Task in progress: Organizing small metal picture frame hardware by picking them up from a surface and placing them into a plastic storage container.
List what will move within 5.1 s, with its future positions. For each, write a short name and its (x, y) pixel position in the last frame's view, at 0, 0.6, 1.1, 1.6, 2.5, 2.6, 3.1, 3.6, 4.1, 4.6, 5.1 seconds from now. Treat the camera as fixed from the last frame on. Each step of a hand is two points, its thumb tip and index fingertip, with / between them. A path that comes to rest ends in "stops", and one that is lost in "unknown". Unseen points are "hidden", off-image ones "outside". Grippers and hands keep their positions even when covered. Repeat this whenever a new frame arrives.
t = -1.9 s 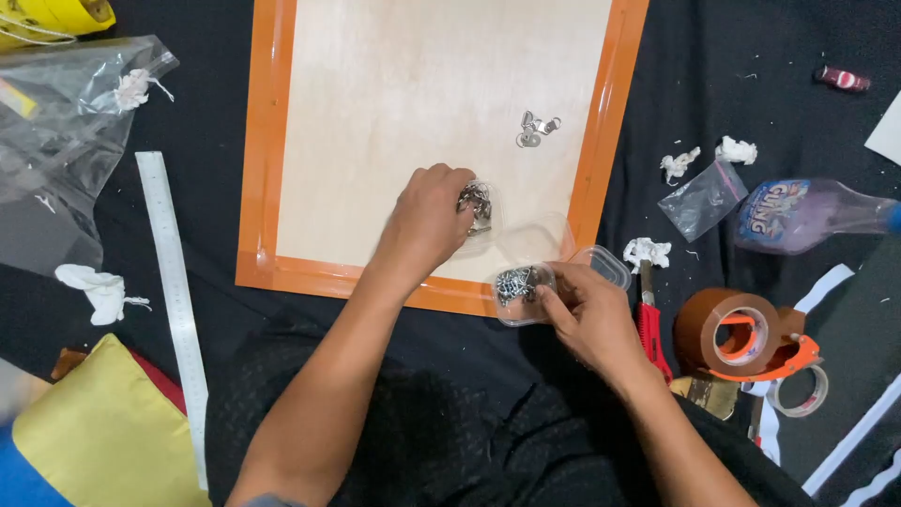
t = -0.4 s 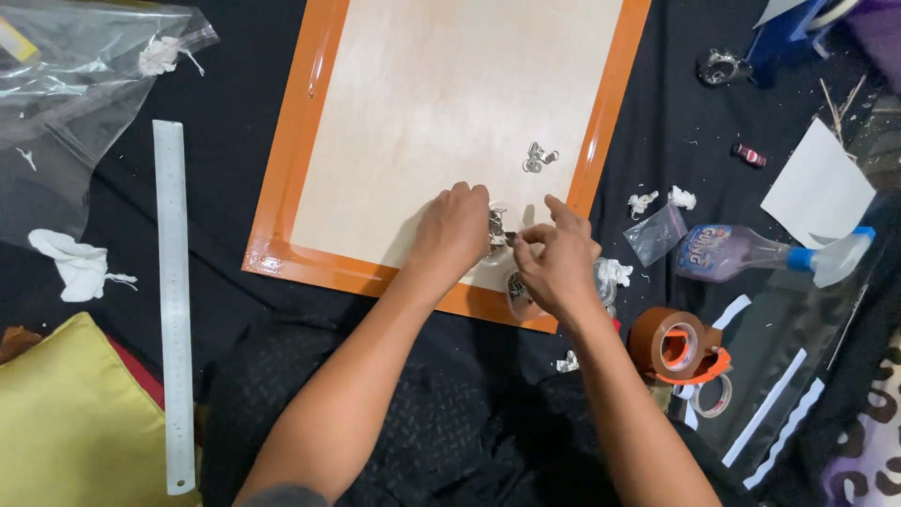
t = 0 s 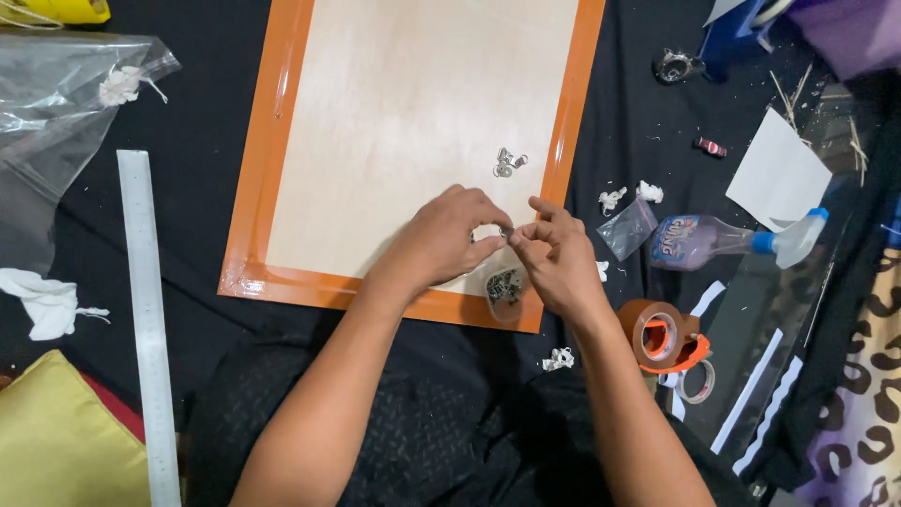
metal D-ring picture hanger: (507, 234) (506, 219) (502, 214) (446, 171) (455, 173) (454, 175) (472, 199) (474, 205) (475, 201) (472, 182) (475, 179)
metal D-ring picture hanger: (503, 169) (503, 169) (503, 169) (505, 171) (505, 179) (504, 185) (486, 191) (486, 198) (483, 198) (478, 185) (479, 182)
left hand: (496, 243)/(505, 228) (496, 229)/(504, 216) (499, 211)/(488, 220) (440, 179)/(445, 184) (443, 178)/(455, 178) (445, 179)/(454, 179) (466, 199)/(471, 197) (469, 199)/(473, 202) (470, 196)/(476, 196) (473, 182)/(475, 176) (473, 179)/(475, 173)
right hand: (515, 237)/(511, 246) (512, 225)/(506, 234) (506, 221)/(498, 232) (514, 174)/(513, 168) (510, 185)/(510, 177) (509, 189)/(513, 184) (493, 191)/(493, 176) (496, 199)/(492, 183) (490, 199)/(491, 181) (485, 193)/(488, 183) (487, 187)/(489, 186)

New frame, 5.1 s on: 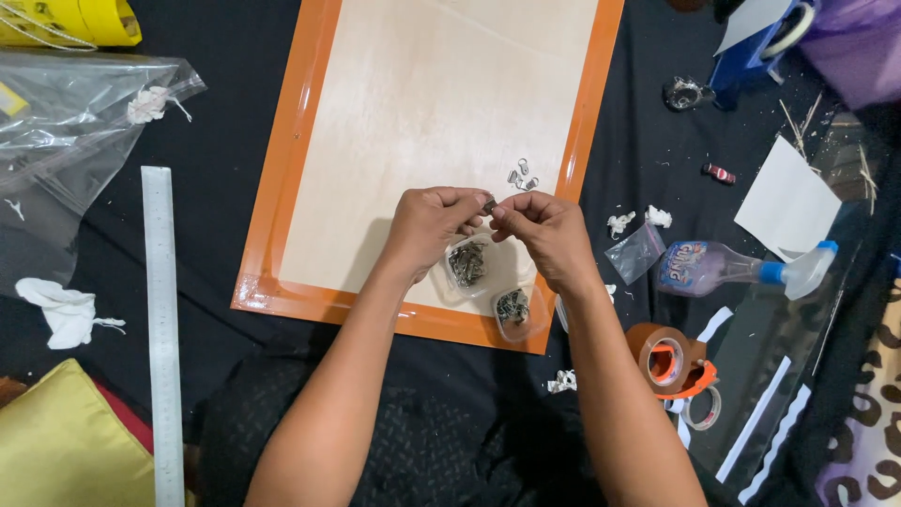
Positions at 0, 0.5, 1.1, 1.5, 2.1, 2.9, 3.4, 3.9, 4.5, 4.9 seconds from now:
metal D-ring picture hanger: (487, 204) (490, 203) (490, 201) (490, 200) (483, 169) (480, 177) stops
metal D-ring picture hanger: (489, 207) (491, 206) (491, 203) (492, 203) (483, 169) (480, 177) stops
metal D-ring picture hanger: (515, 179) (515, 179) (515, 179) (515, 179) (515, 179) (515, 179) (515, 179) (518, 175) (512, 192) (509, 211)
left hand: (482, 204)/(483, 198) (489, 210)/(487, 200) (485, 208)/(486, 198) (485, 208)/(485, 198) (458, 176)/(449, 167) (456, 174)/(443, 164) (458, 173)/(446, 164) (457, 175)/(446, 165) (486, 206)/(489, 179) (497, 223)/(499, 211)
right hand: (494, 212)/(497, 211) (493, 212)/(495, 213) (494, 211)/(496, 212) (494, 211)/(496, 211) (493, 178)/(491, 180) (490, 186)/(487, 190) (546, 166)/(542, 162) (520, 182)/(523, 174) (516, 200)/(515, 192) (516, 218)/(513, 206)

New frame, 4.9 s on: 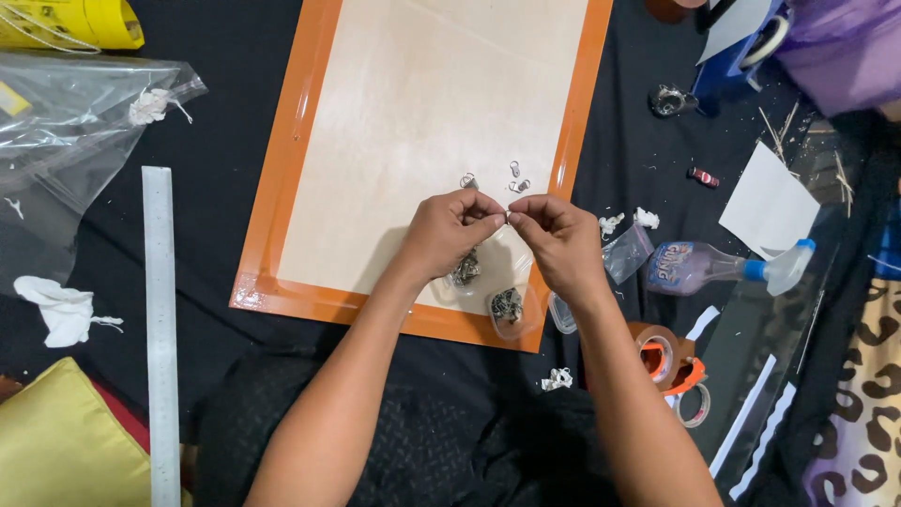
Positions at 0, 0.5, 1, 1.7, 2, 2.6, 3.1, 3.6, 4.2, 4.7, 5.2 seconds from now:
metal D-ring picture hanger: (507, 214) (463, 191) (459, 196) (460, 192) stops
left hand: (496, 226)/(498, 214) (462, 202)/(462, 194) (449, 200)/(446, 196) (452, 197)/(442, 185) (435, 207)/(442, 200) (417, 211)/(448, 199) (435, 194)/(427, 153) (463, 225)/(452, 183) (468, 234)/(452, 207) (470, 242)/(456, 215) (469, 241)/(456, 217)
right hand: (515, 221)/(512, 209) (545, 268)/(541, 253) (560, 308)/(554, 301) (561, 305)/(554, 295) (559, 306)/(552, 296) (556, 305)/(549, 297) (551, 310)/(543, 301) (556, 300)/(551, 292) stops

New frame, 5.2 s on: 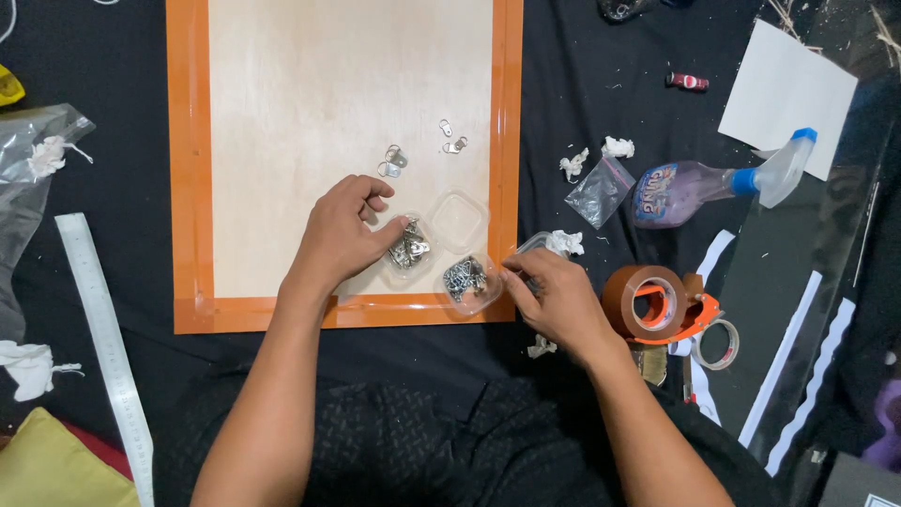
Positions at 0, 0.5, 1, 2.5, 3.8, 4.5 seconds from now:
left hand: (404, 225)/(390, 200) (402, 223)/(390, 200) (403, 224)/(390, 201) (402, 234)/(392, 213) (402, 227)/(404, 207) (406, 229)/(406, 218)
right hand: (509, 274)/(502, 264) (509, 275)/(504, 265) (511, 276)/(503, 264) (506, 271)/(502, 263) (507, 272)/(502, 262) (433, 249)/(439, 257)

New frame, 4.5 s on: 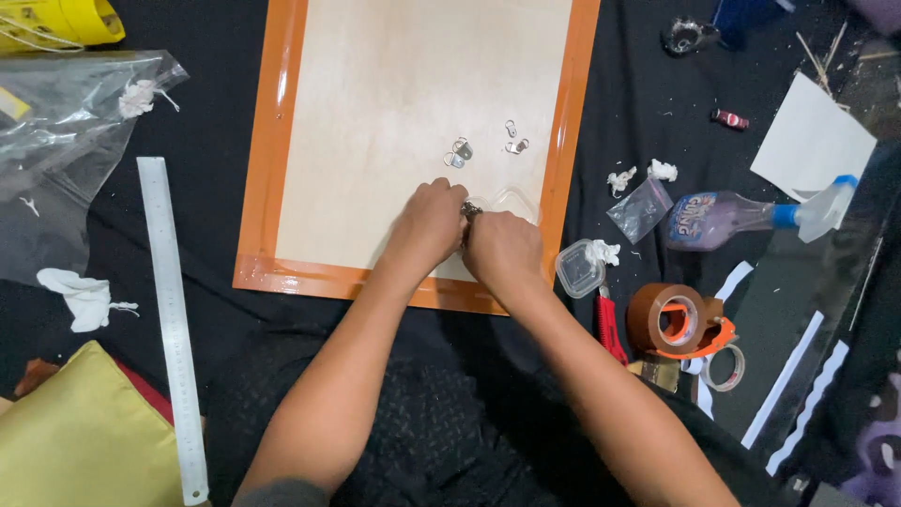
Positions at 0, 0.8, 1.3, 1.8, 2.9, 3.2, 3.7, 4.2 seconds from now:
metal D-ring picture hanger: (470, 213) (505, 238) (460, 169) (503, 227) (535, 264) stops
left hand: (458, 217)/(457, 207) (479, 237)/(474, 188) (456, 176)/(458, 172) (500, 236)/(503, 223) (528, 272)/(529, 263) (530, 269)/(528, 263) (530, 267)/(535, 269) (525, 271)/(527, 269)
right hand: (481, 239)/(485, 248) (511, 240)/(510, 240) (535, 281)/(531, 268) (527, 280)/(528, 259) (537, 272)/(538, 275) stops

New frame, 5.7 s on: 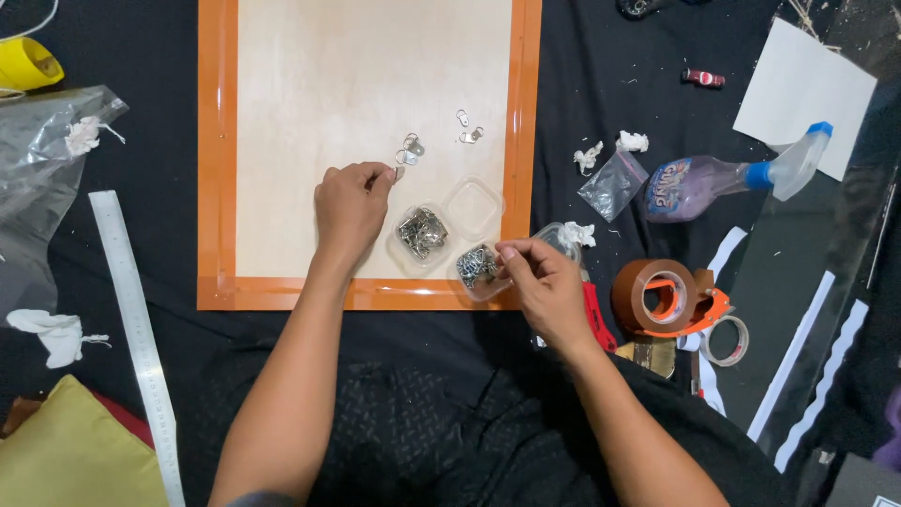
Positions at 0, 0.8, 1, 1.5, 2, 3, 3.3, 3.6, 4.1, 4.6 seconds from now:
left hand: (385, 175)/(390, 179) (382, 169)/(378, 158) (382, 168)/(380, 158) (368, 171)/(378, 154) (368, 168)/(375, 148) (379, 171)/(380, 157) stops
right hand: (504, 251)/(496, 246) (539, 240)/(527, 239) stops

